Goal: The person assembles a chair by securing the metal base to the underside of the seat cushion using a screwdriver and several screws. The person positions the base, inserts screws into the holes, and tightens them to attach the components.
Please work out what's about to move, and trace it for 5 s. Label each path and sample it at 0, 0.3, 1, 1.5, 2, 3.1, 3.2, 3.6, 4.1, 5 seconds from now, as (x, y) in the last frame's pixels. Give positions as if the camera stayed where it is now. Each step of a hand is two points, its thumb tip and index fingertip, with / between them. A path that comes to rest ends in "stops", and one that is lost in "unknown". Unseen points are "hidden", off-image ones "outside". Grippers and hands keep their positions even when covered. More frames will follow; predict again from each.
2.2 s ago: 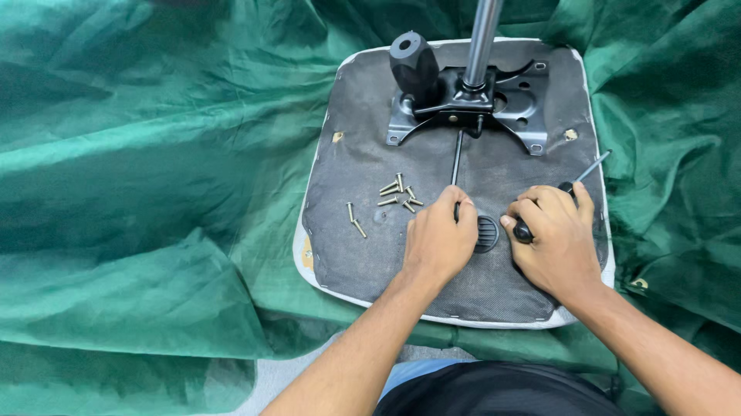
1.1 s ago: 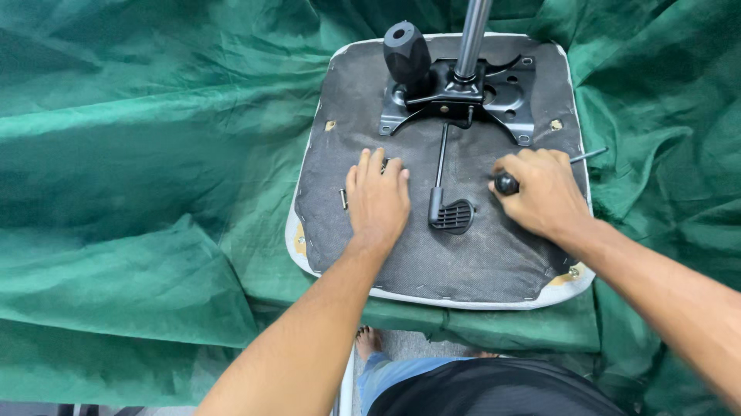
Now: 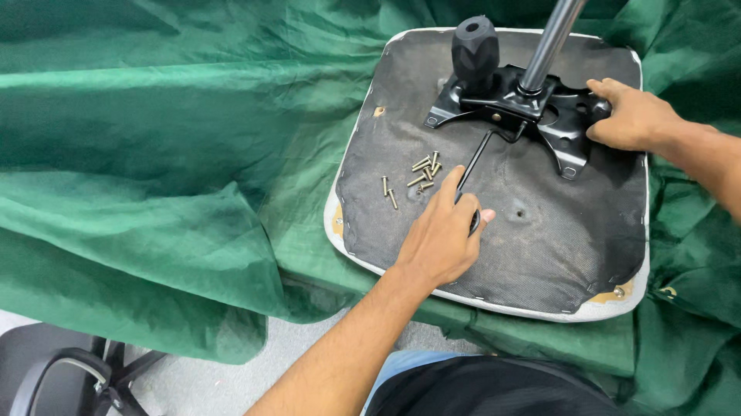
black metal chair base with gas cylinder and lever: (521, 104) (528, 109) (522, 120) (519, 131) (514, 130) (503, 140) (504, 142) (504, 140) (497, 136) (491, 133)
black-handled screwdriver: (609, 111) (614, 117) (603, 164) (586, 181) (582, 181) (570, 195) (571, 195) (596, 207) (592, 204) (573, 188)
left hand: (490, 216)/(471, 211) (472, 217)/(459, 208) (390, 135)/(386, 131) (413, 190)/(415, 179) (451, 197)/(454, 170) (447, 179)/(447, 173) (450, 180)/(448, 178) (447, 180)/(445, 176) (442, 180)/(440, 176) (418, 196)/(423, 174)
right hand: (590, 133)/(592, 77) (605, 138)/(602, 107) (571, 174)/(605, 152) (544, 182)/(582, 181) (540, 176)/(576, 188) (541, 205)/(548, 193) (541, 205)/(547, 192) (547, 197)/(546, 179) (543, 194)/(540, 173) (534, 199)/(539, 183)

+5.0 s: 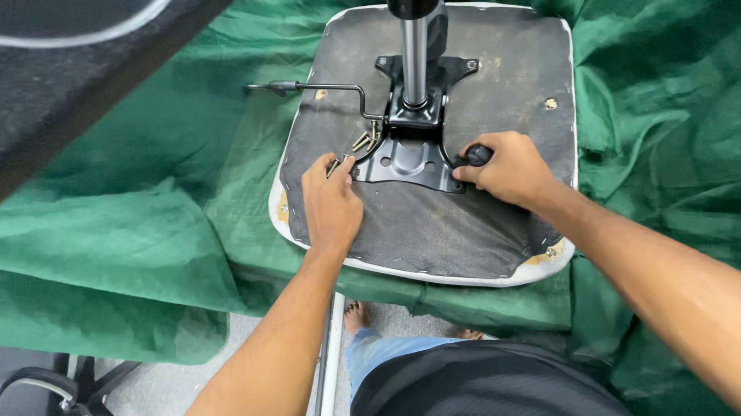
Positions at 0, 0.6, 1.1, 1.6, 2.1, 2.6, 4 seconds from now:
black-handled screwdriver: (496, 163) (491, 166) (494, 163) (499, 164) (505, 162) (497, 164) (515, 179)

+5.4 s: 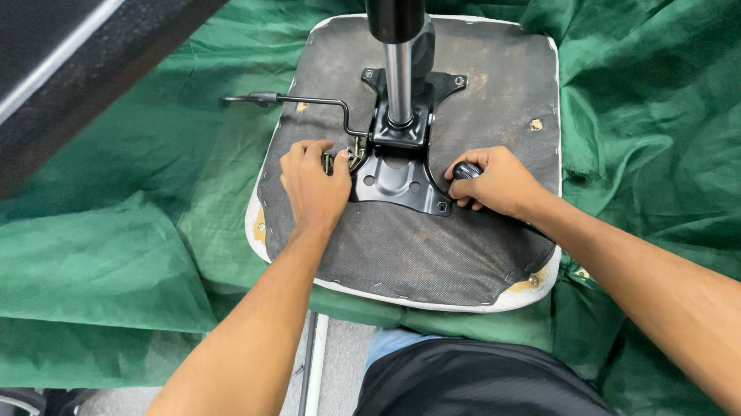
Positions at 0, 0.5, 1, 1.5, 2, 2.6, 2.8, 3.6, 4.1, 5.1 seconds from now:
black-handled screwdriver: (486, 183) (485, 182) (486, 182) (489, 186) (506, 199) (501, 202) (496, 211) (491, 121) (484, 136) (469, 145)
silver screw: hidden hidden hidden (410, 202) (424, 201) (436, 204) (432, 200) (446, 203) (444, 206) (448, 196)
bunch of silver screws: (345, 158) (339, 155) (328, 161) (317, 167) stops
left hand: (344, 154)/(332, 145) (337, 143)/(332, 147) (325, 133)/(318, 132) (415, 206)/(412, 194) (427, 205)/(424, 196) (437, 208)/(435, 197) (435, 203)/(432, 189) (448, 211)/(446, 197) (449, 209)/(442, 197) (449, 203)/(442, 195)
right hand: (453, 191)/(448, 181) (452, 192)/(446, 181) (453, 192)/(448, 182) (452, 194)/(448, 180) (452, 185)/(448, 172) (461, 183)/(458, 162) (453, 197)/(450, 175) (463, 107)/(485, 67) (489, 99)/(484, 99) (465, 151)/(456, 147)

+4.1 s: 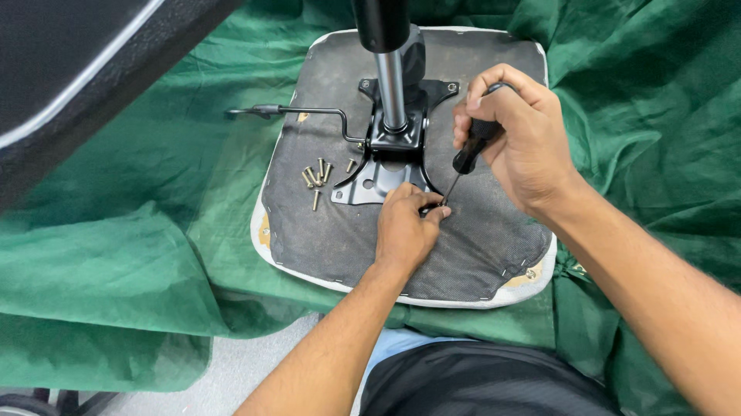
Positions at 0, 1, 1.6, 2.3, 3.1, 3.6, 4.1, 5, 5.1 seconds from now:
black-handled screwdriver: (476, 139) (461, 147) (448, 152) (441, 138) (459, 144) (450, 140) (428, 150) (450, 147) (450, 144)
right hand: (480, 103)/(476, 103) (458, 152)/(450, 148) (454, 167)/(442, 165) (449, 86)/(424, 120) (459, 104)/(430, 111) (460, 73)/(437, 124) (417, 126)/(413, 133) (435, 79)/(434, 133) (445, 76)/(438, 130)

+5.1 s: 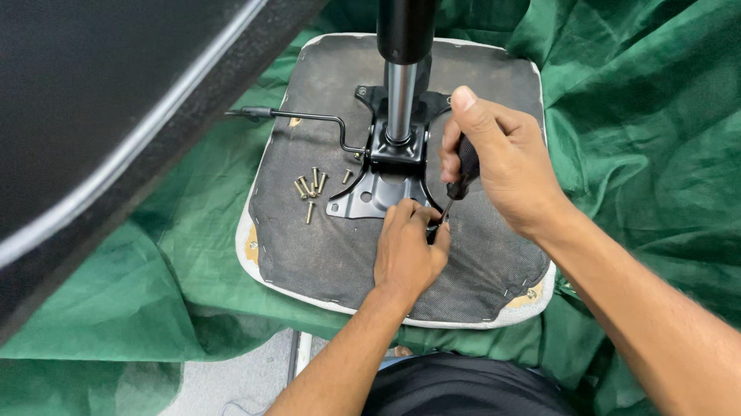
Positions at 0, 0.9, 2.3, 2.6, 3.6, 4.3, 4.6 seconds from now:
right hand: (465, 97)/(450, 150) (432, 140)/(447, 158) (449, 126)/(462, 138) (458, 130)/(430, 136) (441, 139)/(453, 141) (474, 97)/(461, 146) (482, 104)/(454, 123)

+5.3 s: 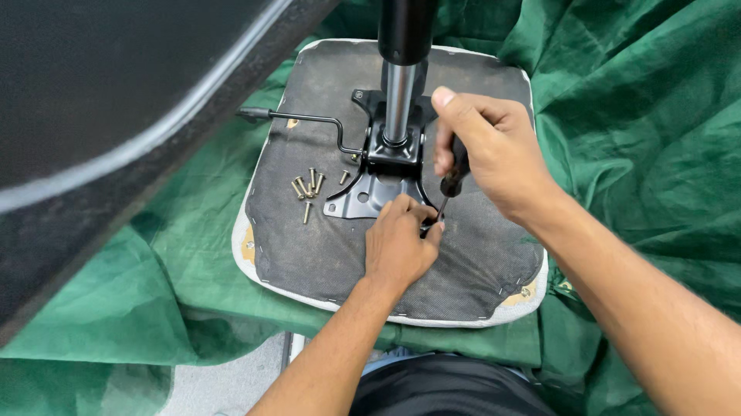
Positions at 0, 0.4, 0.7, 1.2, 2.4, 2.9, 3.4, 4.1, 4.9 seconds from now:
black-handled screwdriver: (457, 165) (457, 157) (474, 161) (466, 161) (458, 167) (449, 161) (440, 164) (459, 166) (457, 152)
right hand: (440, 96)/(439, 145) (461, 109)/(442, 136) (463, 121)/(474, 136) (454, 102)/(447, 147) (455, 129)/(418, 146) (443, 102)/(434, 157) (436, 130)/(414, 150) (445, 132)/(428, 146) (465, 107)/(446, 125)

